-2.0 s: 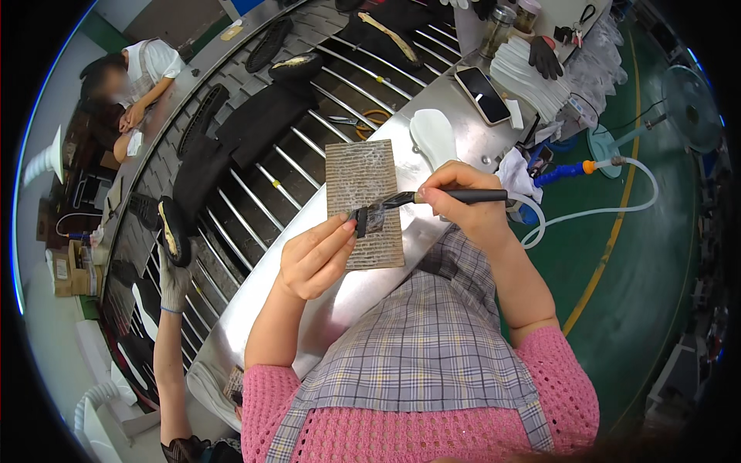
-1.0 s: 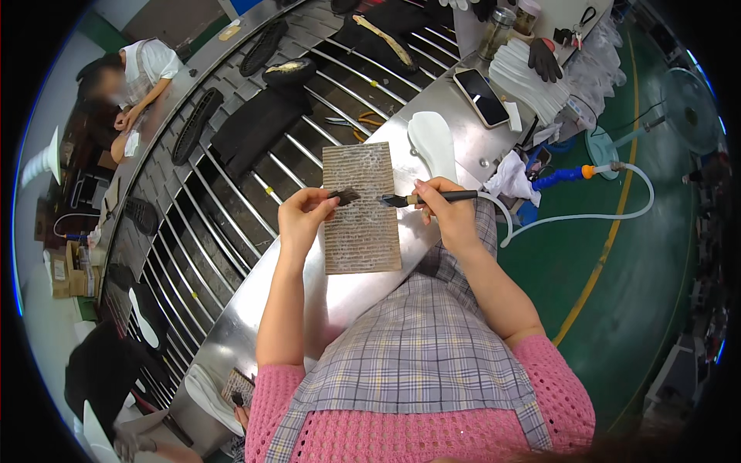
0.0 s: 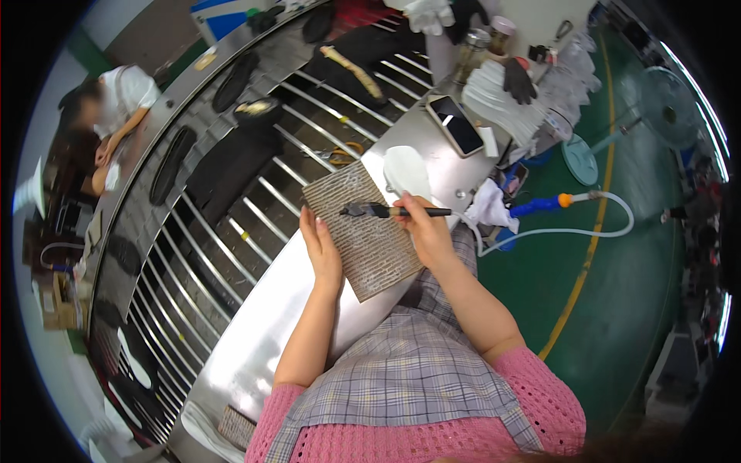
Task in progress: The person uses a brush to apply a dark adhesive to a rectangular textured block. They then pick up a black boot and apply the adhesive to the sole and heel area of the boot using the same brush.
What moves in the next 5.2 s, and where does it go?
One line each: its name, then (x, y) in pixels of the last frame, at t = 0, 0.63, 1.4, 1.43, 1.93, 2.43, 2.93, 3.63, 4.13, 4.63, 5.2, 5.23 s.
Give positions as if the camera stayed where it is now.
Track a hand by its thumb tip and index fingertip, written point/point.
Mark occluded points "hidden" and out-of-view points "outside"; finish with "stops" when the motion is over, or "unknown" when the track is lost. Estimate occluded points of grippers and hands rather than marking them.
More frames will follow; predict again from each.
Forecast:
black glue brush with hose: (410, 212) (424, 201) (410, 209) (409, 207) (447, 210) (417, 254) (376, 324) (393, 304) (401, 221) (402, 217) (404, 225) (404, 230)
tall black boot: (237, 153) (237, 153) (256, 170) (255, 168) (249, 179) (298, 267) (310, 265) (316, 267) (316, 262) stops
rectangular corrugated cardboard pad: (362, 230) (383, 216) stops
left hand: (318, 222)/(307, 207) (289, 149)/(252, 134) (228, 148)/(206, 134) (231, 143)/(208, 134) (254, 149)/(228, 162) (334, 292)/(307, 277) (348, 289)/(325, 274) (362, 288)/(328, 280) (359, 290)/(332, 284) (347, 288)/(338, 284) stops
right hand: (406, 196)/(394, 207) (421, 187)/(408, 196) (399, 198)/(387, 207) (399, 199)/(388, 207) (431, 207)/(427, 208) (398, 260)/(400, 254) (355, 323)/(361, 304) (371, 301)/(377, 281) (389, 223)/(389, 223) (379, 227)/(386, 214) (383, 237)/(388, 224) (383, 242)/(388, 229)

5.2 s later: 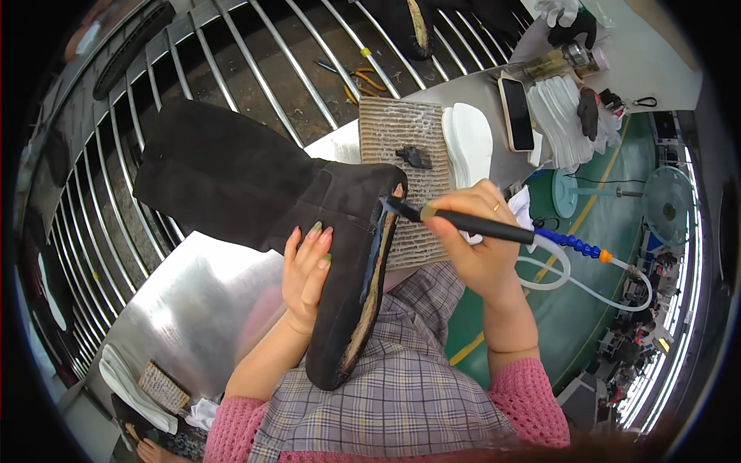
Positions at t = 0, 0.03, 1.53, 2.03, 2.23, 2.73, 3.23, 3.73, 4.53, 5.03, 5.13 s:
black glue brush with hose: (460, 220) (458, 227) (455, 271) (452, 221) (445, 278) (466, 262) (464, 301) (475, 253) (505, 276) (505, 331) (507, 344)
tall black boot: (296, 208) (296, 209) (298, 208) (298, 206) (301, 203) (308, 204) (313, 200) (313, 195) (329, 188) stops
left hand: (330, 264)/(326, 258) (331, 264)/(326, 258) (337, 259)/(334, 256) (342, 260)/(332, 250) (360, 264)/(328, 243) (351, 251)/(350, 242) (356, 250)/(356, 235) (365, 238)/(356, 213) (374, 230)/(378, 196) (377, 228)/(384, 187) (377, 224)/(385, 183)
right hand: (422, 222)/(437, 209) (420, 231)/(435, 216) (414, 280)/(433, 256) (442, 219)/(436, 215) (423, 275)/(429, 260) (435, 263)/(448, 250) (426, 308)/(441, 289) (452, 264)/(457, 249) (465, 282)/(483, 263) (464, 343)/(480, 320) (468, 350)/(483, 328)

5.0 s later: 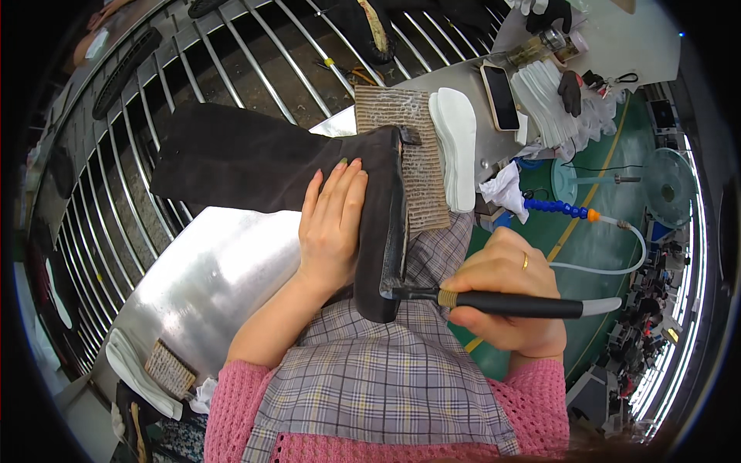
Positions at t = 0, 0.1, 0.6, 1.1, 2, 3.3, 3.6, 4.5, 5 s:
black glue brush with hose: (482, 301) (484, 314) (507, 280) (541, 207) (531, 122) (503, 97) (525, 112) (516, 155) (539, 121)
tall black boot: (313, 171) (313, 171) (315, 168) (311, 148) (314, 116) (325, 92) (322, 104) (338, 192) (355, 191)
left hand: (358, 212)/(360, 170) (358, 207)/(361, 166) (358, 187)/(363, 146) (382, 166)/(375, 121) (398, 137)/(394, 100) (383, 126)/(384, 91) (384, 122)/(346, 93) (349, 166)/(374, 161) (386, 186)/(388, 164)
right hand: (440, 315)/(453, 288) (443, 322)/(455, 295) (451, 291)/(475, 263) (481, 220)/(499, 181) (489, 125)/(496, 92) (475, 101)/(473, 82) (505, 114)/(503, 99) (477, 152)/(506, 137) (505, 128)/(516, 112)

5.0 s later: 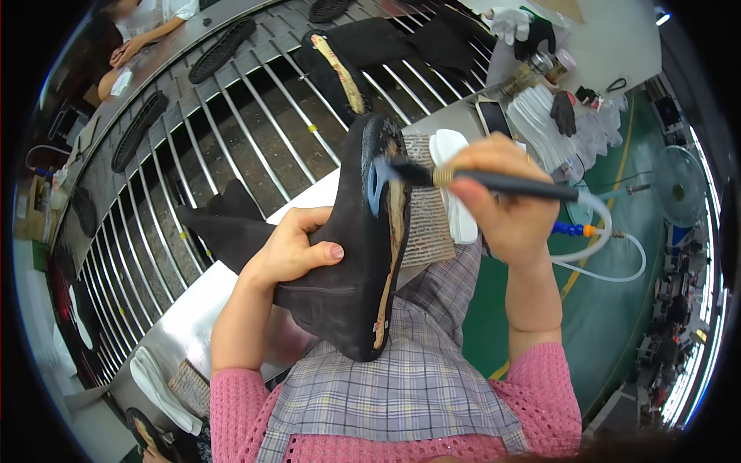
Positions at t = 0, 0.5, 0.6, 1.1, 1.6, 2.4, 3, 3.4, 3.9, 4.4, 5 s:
black glue brush with hose: (477, 181) (502, 146) (508, 145) (522, 192) (497, 255) (515, 167) (516, 230) (508, 250) (511, 250) (522, 264) (529, 218)
tall black boot: (324, 257) (336, 258) (338, 257) (342, 255) (342, 246) (357, 249) (365, 243) (367, 244) (374, 241) (371, 248) (387, 246)
left hand: (345, 254)/(358, 228) (375, 281)/(362, 234) (379, 284)/(365, 233) (383, 280)/(367, 230) (378, 260)/(368, 223) (395, 236)/(394, 224) (398, 222)/(400, 213) (390, 212)/(396, 210) (393, 209)/(397, 207) (378, 190)/(395, 196) (384, 188)/(403, 203)
right hand: (439, 196)/(451, 176) (485, 146)/(476, 144) (488, 145)/(484, 143) (478, 200)/(498, 178) (462, 274)/(480, 233) (488, 176)/(493, 164) (476, 239)/(497, 216) (476, 272)/(489, 249) (480, 258)/(496, 235) (496, 286)/(504, 258) (505, 229)/(513, 213)

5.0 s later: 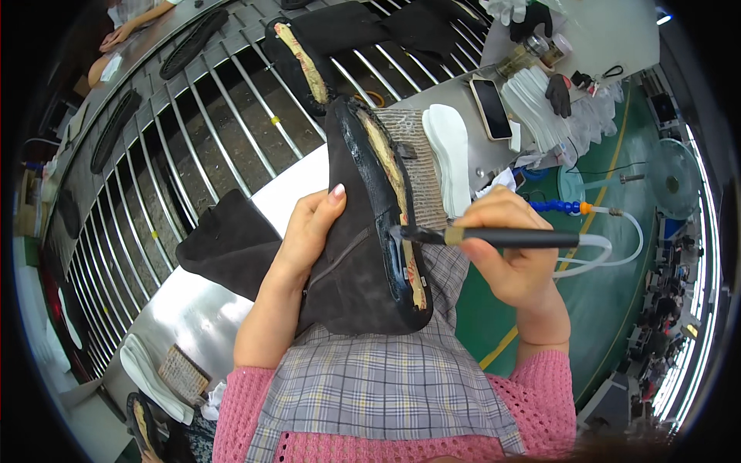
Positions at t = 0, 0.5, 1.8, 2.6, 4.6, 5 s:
black glue brush with hose: (484, 237) (489, 282) (474, 211) (430, 168) (407, 103) (420, 93)
tall black boot: (338, 249) (338, 248) (331, 230) (315, 222) (311, 209) (317, 198)
left hand: (331, 188)/(358, 200) (336, 184)/(362, 190) (324, 158)/(364, 167) (318, 151)/(370, 152) (370, 167)/(368, 154) (336, 158)/(361, 161)
right hand: (452, 248)/(463, 230) (460, 304)/(463, 279) (446, 236)/(455, 230) (402, 194)/(415, 191) (395, 141)/(387, 138) (407, 110)/(402, 108)

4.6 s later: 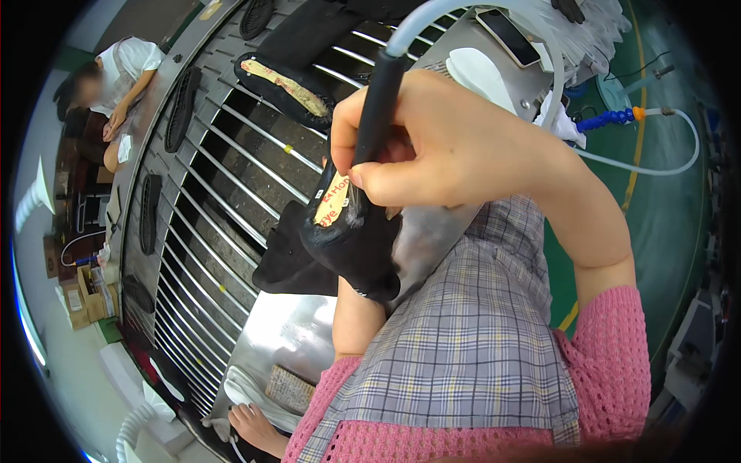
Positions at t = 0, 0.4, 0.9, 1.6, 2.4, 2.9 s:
black glue brush with hose: (373, 127) (394, 93) (490, 188) (520, 153) (505, 51) (544, 50)
tall black boot: (342, 241) (347, 223) (365, 205) (371, 198) (346, 207) (343, 193)
white insole: (482, 81) (482, 81) (482, 81) (482, 81) (482, 81) (561, 46)
left hand: (386, 178)/(379, 166) (352, 176)/(378, 169) (332, 152)/(387, 132) (321, 169)/(372, 117) (292, 198)/(362, 163) (289, 178)/(338, 136)
right hand: (372, 183)/(369, 174) (386, 121)/(383, 117) (452, 222)/(451, 211) (476, 167)/(480, 153) (497, 42)/(494, 52) (528, 49)/(526, 42)

